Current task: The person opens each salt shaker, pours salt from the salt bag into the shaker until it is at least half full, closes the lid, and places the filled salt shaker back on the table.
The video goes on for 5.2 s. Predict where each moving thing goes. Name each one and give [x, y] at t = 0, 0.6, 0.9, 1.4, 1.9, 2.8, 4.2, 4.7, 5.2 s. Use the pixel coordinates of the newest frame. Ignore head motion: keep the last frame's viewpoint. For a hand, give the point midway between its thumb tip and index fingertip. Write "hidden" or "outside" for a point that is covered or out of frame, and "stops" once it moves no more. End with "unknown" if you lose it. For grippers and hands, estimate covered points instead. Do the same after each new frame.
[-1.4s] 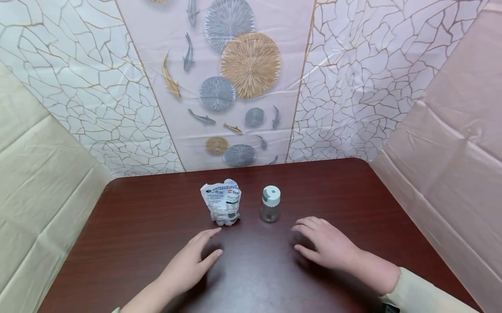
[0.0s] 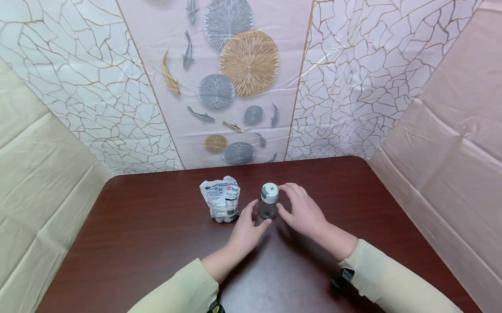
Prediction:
left hand: [268, 207] [272, 198] [274, 196] [276, 196] stops
right hand: [283, 195] [272, 188] [271, 188] [270, 189] [270, 189] [268, 186] [268, 190] [269, 193] [270, 188]

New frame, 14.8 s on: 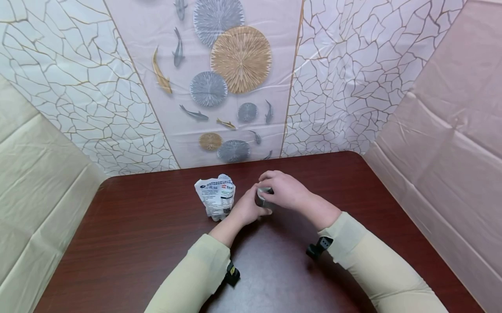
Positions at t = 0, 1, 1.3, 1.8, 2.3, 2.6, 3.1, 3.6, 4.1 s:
pale green salt shaker lid: [265, 191] [264, 188] [264, 189] [264, 186] [277, 180] [283, 185] [287, 197] [287, 201] [288, 201]
right hand: [263, 190] [264, 186] [264, 187] [265, 183] [278, 177] [284, 182] [287, 195] stops

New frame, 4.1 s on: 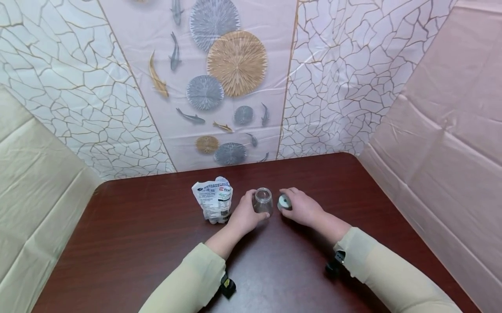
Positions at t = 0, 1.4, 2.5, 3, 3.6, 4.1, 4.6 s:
left hand: [267, 201] [249, 225] [222, 228] [210, 221] [212, 211] [219, 208] [222, 210]
right hand: [285, 199] [286, 206] [273, 200] [255, 190] [231, 180] [222, 180] [223, 186]

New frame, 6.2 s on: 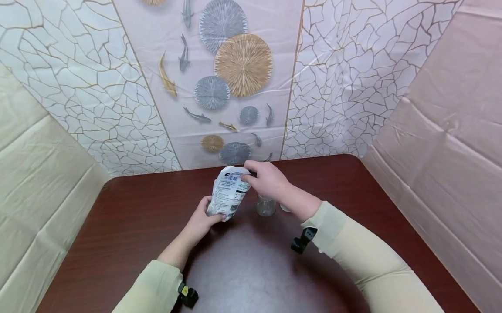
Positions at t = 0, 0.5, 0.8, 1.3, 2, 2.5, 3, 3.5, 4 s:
white printed salt bag: [229, 192] [232, 189] [234, 189] [236, 188] stops
left hand: [228, 206] [226, 203] [225, 201] [226, 198] [226, 196] [225, 194] [225, 193] stops
right hand: [249, 176] [259, 176] [262, 177] [267, 178] [266, 179] [269, 180] [270, 181] [273, 182] [275, 182]

